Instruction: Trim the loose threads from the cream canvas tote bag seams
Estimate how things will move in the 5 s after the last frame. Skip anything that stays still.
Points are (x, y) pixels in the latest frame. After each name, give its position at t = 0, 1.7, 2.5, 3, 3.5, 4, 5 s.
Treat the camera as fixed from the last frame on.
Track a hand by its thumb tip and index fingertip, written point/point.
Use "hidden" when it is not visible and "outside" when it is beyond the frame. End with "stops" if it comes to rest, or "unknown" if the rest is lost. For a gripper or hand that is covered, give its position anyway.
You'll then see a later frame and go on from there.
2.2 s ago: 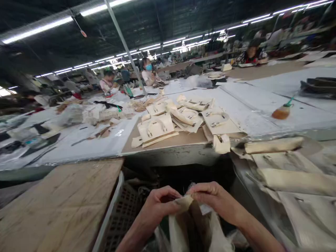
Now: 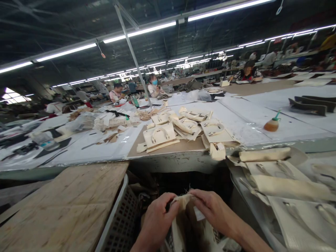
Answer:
cream canvas tote bag: (190, 224) (161, 212) (195, 220) (201, 218) (204, 221) (201, 220) (206, 215)
left hand: (178, 200)/(181, 205) (146, 210)/(154, 203) (181, 216)/(188, 187) (194, 199)/(200, 195) (199, 198)/(202, 203) (196, 199)/(203, 200) (202, 188)/(207, 195)
right hand: (193, 199)/(187, 196) (204, 192)/(200, 195) (205, 199)/(205, 205) (210, 200)/(210, 206) (210, 208)/(207, 202) (208, 201)/(200, 199) (208, 194)/(203, 190)

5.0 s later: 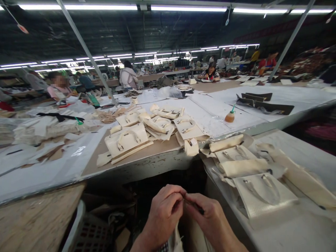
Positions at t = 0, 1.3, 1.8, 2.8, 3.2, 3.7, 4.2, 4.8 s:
cream canvas tote bag: (186, 232) (182, 242) (183, 244) (187, 251) (187, 251) (185, 243) outside outside
left hand: (179, 199)/(186, 206) (180, 221)/(176, 203) (170, 228)/(178, 211) (166, 221)/(171, 225) (170, 222)/(174, 232) (170, 213)/(173, 225) (165, 218)/(163, 217) outside/(148, 243)
right hand: (187, 204)/(181, 200) (181, 209)/(174, 211) (182, 210)/(180, 219) (180, 214)/(177, 223) (181, 214)/(176, 221) (179, 208)/(177, 218) (174, 218)/(160, 206) (170, 206)/(164, 210)

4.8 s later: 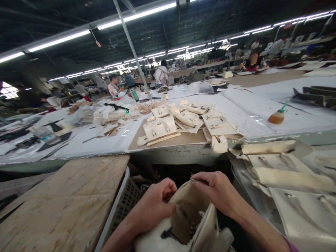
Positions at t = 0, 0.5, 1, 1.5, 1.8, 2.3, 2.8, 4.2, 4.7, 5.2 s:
cream canvas tote bag: (185, 223) (190, 220) (195, 223) (197, 225) (198, 225) (200, 226) (202, 227) (199, 227) (200, 227) (205, 224)
left hand: (172, 211)/(177, 201) (179, 203)/(184, 196) (185, 198)/(188, 203) (182, 202)/(187, 206) (189, 199)/(193, 204) (192, 196)/(197, 203) (191, 199)/(198, 201) (189, 200)/(191, 198) (191, 201)/(200, 208) (195, 207)/(196, 211)
right hand: (195, 182)/(189, 184) (202, 196)/(195, 199) (206, 200)/(198, 199) (206, 201)/(198, 200) (206, 201)/(197, 199) (207, 201)/(198, 200) (208, 200)/(199, 199) (208, 208)/(209, 214) (211, 206)/(209, 213) (211, 202)/(209, 205)

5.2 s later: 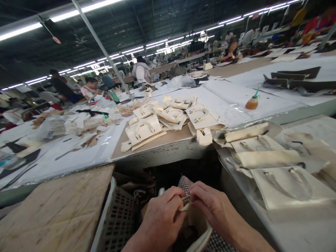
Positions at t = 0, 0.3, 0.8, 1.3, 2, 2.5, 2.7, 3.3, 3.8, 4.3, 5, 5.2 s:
cream canvas tote bag: (191, 228) (190, 225) (190, 226) (181, 235) (183, 241) (183, 236) (181, 233) (182, 222) (183, 231) (185, 234) (178, 242) (180, 239)
left hand: (181, 211)/(182, 216) (181, 200)/(183, 208) (182, 200)/(180, 204) (170, 225)/(175, 225) (178, 215)/(172, 223) (163, 225)/(157, 244) (169, 216)/(166, 226) (181, 201)/(183, 201) (190, 201)/(188, 204) (162, 190)/(152, 208) (144, 237)/(143, 238) (155, 228)/(158, 220)
right hand: (197, 201)/(194, 206) (198, 198)/(196, 204) (199, 197)/(197, 201) (193, 200)/(189, 202) (188, 207)/(182, 214) (188, 203)/(191, 218) (184, 202)/(194, 219) (189, 226)/(183, 196) (197, 202)/(196, 216) (201, 221)/(194, 188) (185, 217)/(178, 221) (187, 216)/(180, 218)

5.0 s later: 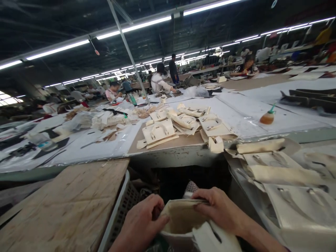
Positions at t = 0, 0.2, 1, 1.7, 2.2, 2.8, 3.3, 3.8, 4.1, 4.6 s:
cream canvas tote bag: (192, 225) (194, 223) (202, 218) (200, 218) (203, 222) (209, 225) (205, 225) (203, 224) (205, 223) (206, 223)
left hand: (162, 216)/(162, 216) (172, 210)/(175, 203) (184, 195)/(185, 202) (182, 197)/(182, 203) (182, 197)/(182, 201) (184, 198)/(189, 199) (182, 204)/(183, 199) (182, 200)/(185, 203) (183, 199)/(185, 203) (184, 200)/(187, 206)
right hand: (199, 206)/(192, 208) (201, 206)/(193, 207) (211, 199)/(206, 199) (211, 199)/(207, 205) (213, 205)/(212, 210) (212, 212)/(216, 214) (213, 213)/(216, 216) (213, 210)/(216, 216) (215, 208)/(218, 215) (217, 207)/(219, 213)

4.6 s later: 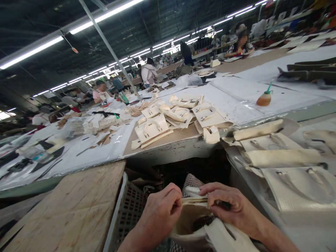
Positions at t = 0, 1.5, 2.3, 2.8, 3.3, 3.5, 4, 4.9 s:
cream canvas tote bag: (198, 227) (198, 220) (192, 222) (197, 219) (199, 217) (198, 217) (190, 217) (186, 219)
left hand: (175, 203)/(177, 210) (180, 199)/(178, 206) (181, 199)/(181, 193) (189, 197)/(186, 201) (188, 196)/(184, 201) (187, 197)/(184, 202) (174, 197)/(177, 204) (164, 201)/(172, 203)
right hand: (210, 207)/(212, 213) (208, 198)/(209, 201) (201, 196)/(207, 195) (199, 199)/(201, 193) (201, 196)/(196, 200) (199, 196)/(196, 204) (202, 198)/(196, 198) (197, 200)/(191, 195)

